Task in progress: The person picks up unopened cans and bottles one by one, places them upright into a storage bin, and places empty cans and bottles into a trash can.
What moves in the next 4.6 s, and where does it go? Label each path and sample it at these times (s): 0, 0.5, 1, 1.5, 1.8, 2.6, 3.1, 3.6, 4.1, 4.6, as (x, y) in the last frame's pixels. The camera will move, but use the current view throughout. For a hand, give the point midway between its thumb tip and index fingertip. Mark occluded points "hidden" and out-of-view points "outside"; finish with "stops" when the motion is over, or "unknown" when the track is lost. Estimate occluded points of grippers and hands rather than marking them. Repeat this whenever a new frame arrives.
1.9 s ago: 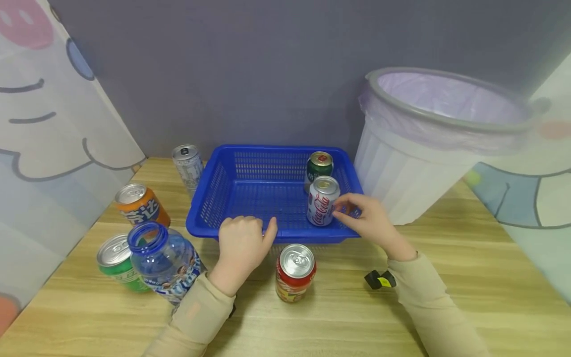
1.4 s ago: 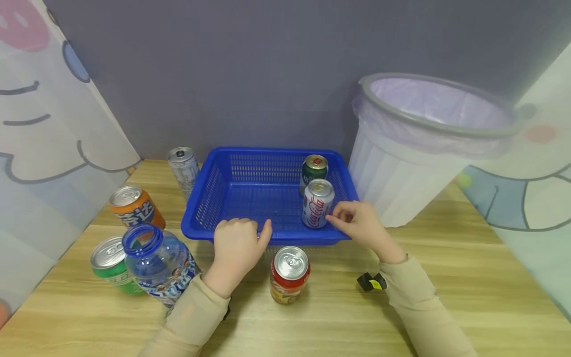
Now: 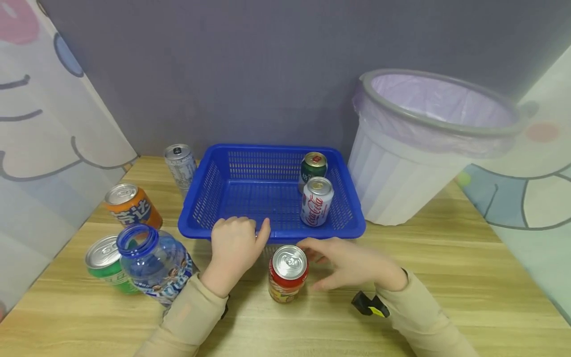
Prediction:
red and yellow drink can: (287, 276) (287, 276) (288, 275) (288, 273) (288, 274) (288, 274) (293, 275) (301, 265) (311, 236) (307, 211)
right hand: (301, 275) (284, 277) (279, 279) (276, 279) (275, 278) (277, 277) (281, 278) (290, 270) (300, 237) (295, 199)

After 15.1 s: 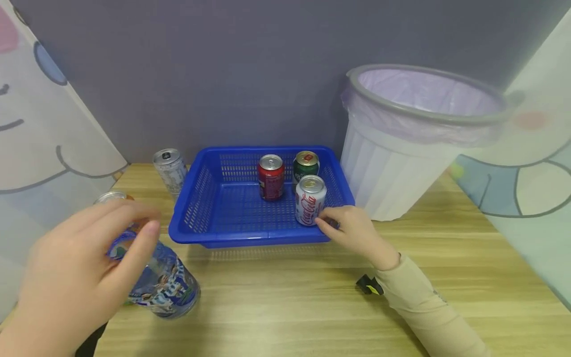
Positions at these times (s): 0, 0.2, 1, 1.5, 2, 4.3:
left hand: (147, 230) (105, 207) (87, 229) (103, 249) (100, 265) (98, 259)

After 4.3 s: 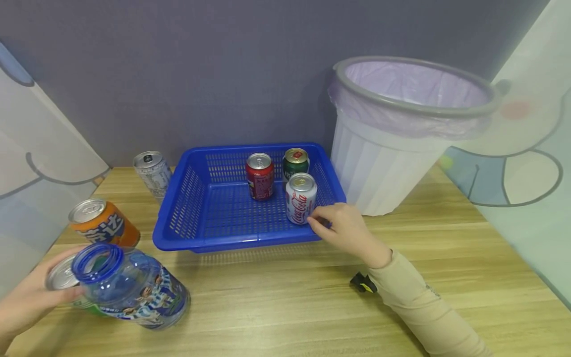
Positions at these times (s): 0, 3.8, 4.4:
green Sprite can: (80, 286) (211, 238) (241, 211)
left hand: (77, 272) (193, 213) (229, 188)

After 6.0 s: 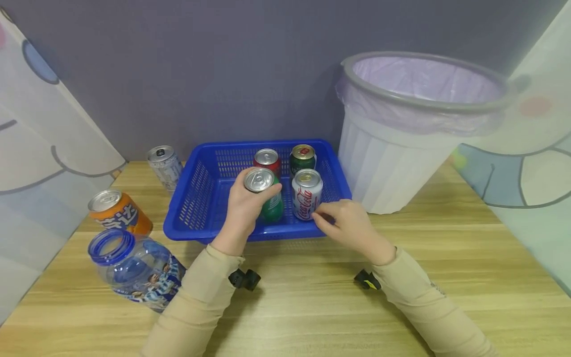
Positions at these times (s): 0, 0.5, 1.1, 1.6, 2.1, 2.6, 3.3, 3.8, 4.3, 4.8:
green Sprite can: (266, 194) (273, 197) (277, 202) (277, 203) (278, 204) (269, 204) stops
left hand: (267, 177) (280, 184) (283, 192) (284, 193) (284, 196) (270, 200) (268, 191) (267, 189) (266, 188) (259, 182)

